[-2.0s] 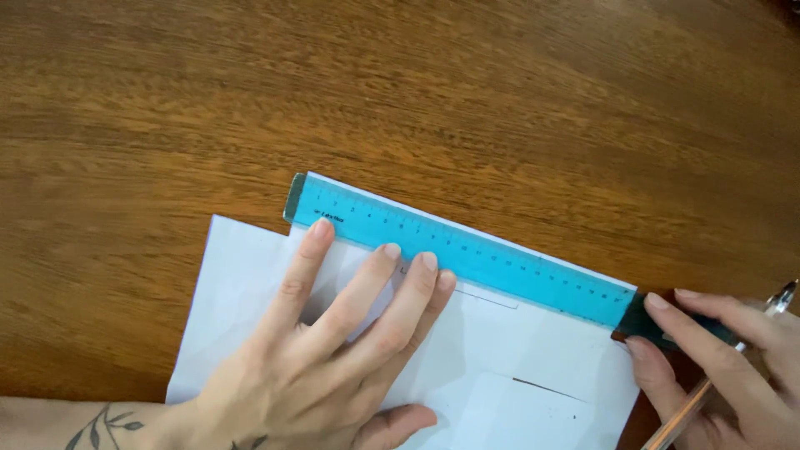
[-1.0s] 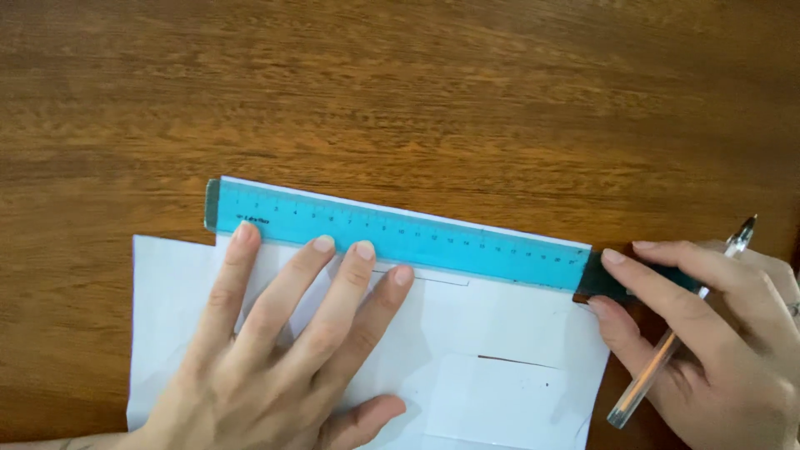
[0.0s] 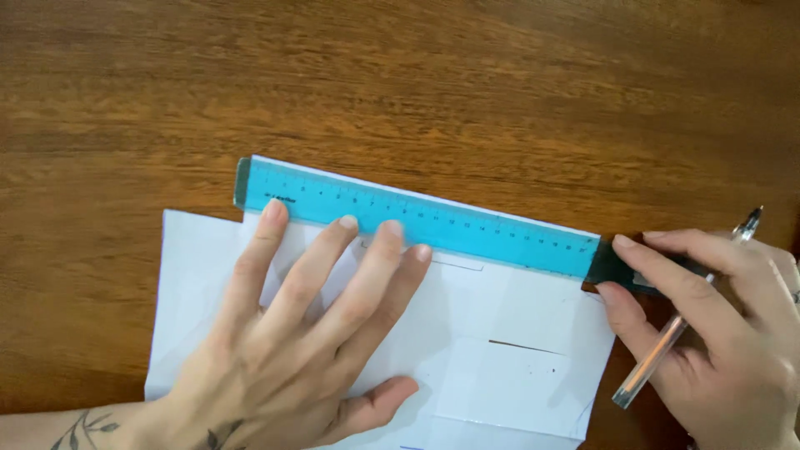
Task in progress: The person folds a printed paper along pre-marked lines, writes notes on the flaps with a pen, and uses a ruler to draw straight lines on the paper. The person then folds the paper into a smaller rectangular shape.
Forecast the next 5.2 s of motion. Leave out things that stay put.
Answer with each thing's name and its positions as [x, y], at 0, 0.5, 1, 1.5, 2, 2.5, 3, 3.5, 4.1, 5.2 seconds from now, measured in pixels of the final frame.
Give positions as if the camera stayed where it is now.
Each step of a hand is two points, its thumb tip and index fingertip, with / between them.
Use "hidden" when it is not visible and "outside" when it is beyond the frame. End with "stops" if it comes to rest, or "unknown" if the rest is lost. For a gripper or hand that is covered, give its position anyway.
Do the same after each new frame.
blue transparent ruler: [460, 233] [460, 225] [464, 215] [462, 211] [463, 214] [463, 212] [465, 211] [465, 212] [468, 213] [458, 199]
orange ballpoint pen: [688, 312] [794, 243] [681, 189] [660, 226] [658, 236] [658, 239] [656, 233] [656, 235] [661, 227] [537, 160]
left hand: [421, 389]/[418, 248] [416, 380]/[417, 245] [421, 373]/[425, 236] [425, 373]/[427, 236] [424, 373]/[427, 238] [427, 373]/[429, 235] [427, 375]/[427, 234] [424, 378]/[429, 236] [426, 379]/[424, 231] [422, 384]/[409, 228]
right hand: [608, 275]/[628, 235] [716, 335]/[712, 261] [590, 186]/[595, 181] [534, 204]/[549, 209] [532, 207]/[543, 210] [533, 207]/[542, 213] [537, 208]/[545, 211] [534, 207]/[544, 210] [544, 198]/[559, 200] [413, 170]/[415, 171]

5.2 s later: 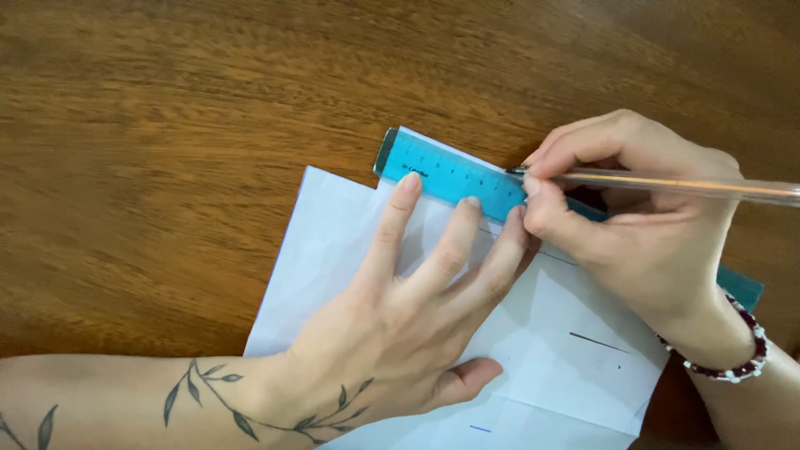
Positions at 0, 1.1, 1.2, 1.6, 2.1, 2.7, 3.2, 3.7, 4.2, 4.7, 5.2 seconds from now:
blue transparent ruler: [565, 210] [562, 234] [563, 232] [553, 188] [621, 255] [563, 275] [568, 271] [564, 251] stops
orange ballpoint pen: [669, 185] outside outside [703, 324] outside outside outside [768, 322] [750, 331] [760, 314] [764, 304]
white paper sheet with flaps: [460, 350] [460, 350] [460, 350] [447, 345] [438, 339] stops
left hand: [502, 376]/[517, 231] [500, 381]/[544, 255] [502, 385]/[540, 255] [508, 375]/[528, 291] [591, 390]/[592, 293] [572, 261]/[604, 230] [553, 329]/[597, 241] [548, 325]/[579, 233] [547, 323]/[578, 235] [545, 321]/[580, 230] [541, 320]/[580, 231]
right hand: [530, 179]/[539, 180] outside/[799, 77] outside [696, 269]/[695, 222] [715, 335]/[729, 338] outside/[597, 437] [686, 271]/[726, 267] [605, 278]/[619, 283] [599, 279]/[608, 289] [613, 244]/[619, 254] [620, 234]/[625, 243]

